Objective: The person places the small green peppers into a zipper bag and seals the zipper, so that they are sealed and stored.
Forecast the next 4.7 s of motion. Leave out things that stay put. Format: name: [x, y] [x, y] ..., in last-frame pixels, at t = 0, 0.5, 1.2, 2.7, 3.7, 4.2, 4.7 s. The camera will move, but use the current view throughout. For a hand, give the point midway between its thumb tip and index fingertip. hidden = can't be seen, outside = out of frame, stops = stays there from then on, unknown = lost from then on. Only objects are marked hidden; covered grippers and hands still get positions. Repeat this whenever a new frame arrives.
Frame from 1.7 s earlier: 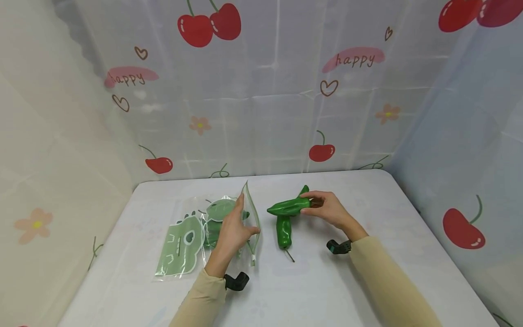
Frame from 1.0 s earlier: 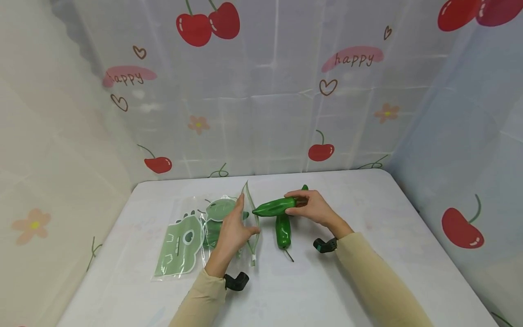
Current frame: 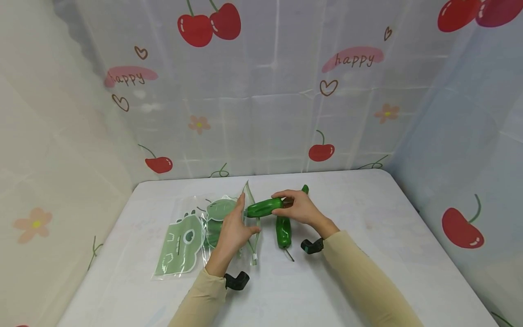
small green pepper: [263, 209] [260, 210] [255, 210] [247, 211] [245, 209] hidden hidden
right hand: [274, 205] [270, 206] [265, 206] [262, 208] [257, 202] [254, 200] [252, 201]

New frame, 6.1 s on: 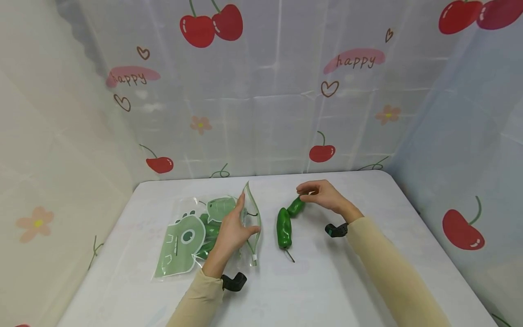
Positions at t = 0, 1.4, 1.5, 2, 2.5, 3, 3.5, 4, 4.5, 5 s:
slender green pepper: [298, 203] [299, 203] [299, 205] [304, 207] [313, 208] [315, 207] [303, 206] [291, 208] [281, 209] [275, 210]
right hand: [300, 195] [299, 206] [300, 207] [305, 209] [314, 210] [319, 209] [307, 206] [295, 208] [285, 210] [279, 210]

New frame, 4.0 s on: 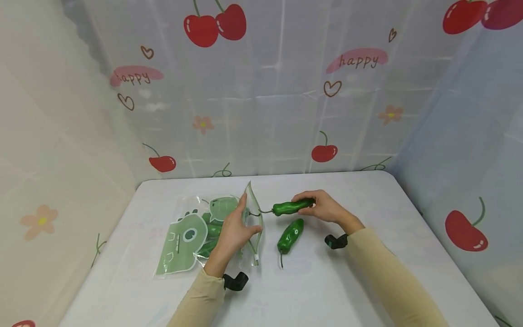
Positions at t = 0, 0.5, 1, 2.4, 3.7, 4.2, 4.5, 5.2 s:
slender green pepper: [293, 207] [283, 209] [276, 210] [262, 212] [251, 214] [249, 214] [249, 215] hidden
right hand: [297, 208] [287, 209] [281, 210] [264, 213] [260, 210] [258, 210] [258, 209] [255, 206]

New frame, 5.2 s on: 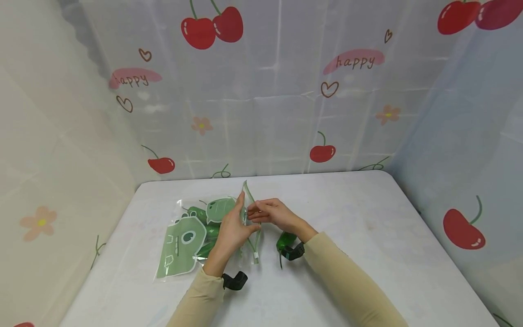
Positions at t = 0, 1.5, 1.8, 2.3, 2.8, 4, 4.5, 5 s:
plump green pepper: [287, 239] [287, 239] [287, 239] [290, 234] [290, 235] [291, 212] [281, 207] [271, 213]
right hand: [253, 207] [288, 214] [292, 220] [291, 228] [293, 235] [294, 213] [285, 208] [277, 215]

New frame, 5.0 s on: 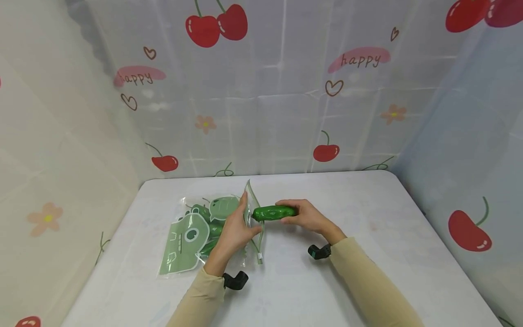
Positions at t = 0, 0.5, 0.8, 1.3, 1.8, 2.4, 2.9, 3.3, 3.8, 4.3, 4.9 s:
plump green pepper: [275, 213] [268, 215] [264, 215] [262, 215] [256, 216] [253, 216] [251, 216] [249, 217] hidden hidden hidden
right hand: [280, 214] [272, 215] [269, 216] [267, 215] [265, 211] [266, 208] [264, 210] [261, 208] [259, 204] [257, 205] [267, 199]

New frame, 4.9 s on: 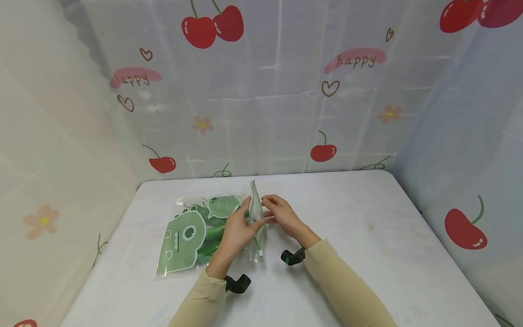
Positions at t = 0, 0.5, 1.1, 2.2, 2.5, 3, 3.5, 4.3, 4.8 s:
left hand: [259, 208] [262, 214] [264, 222] [266, 238] [265, 241] [265, 248] [273, 263] [274, 253] [270, 251]
right hand: [265, 199] [265, 198] [267, 204] [262, 226] [263, 232] [263, 242] [266, 234] [266, 229] [266, 229]

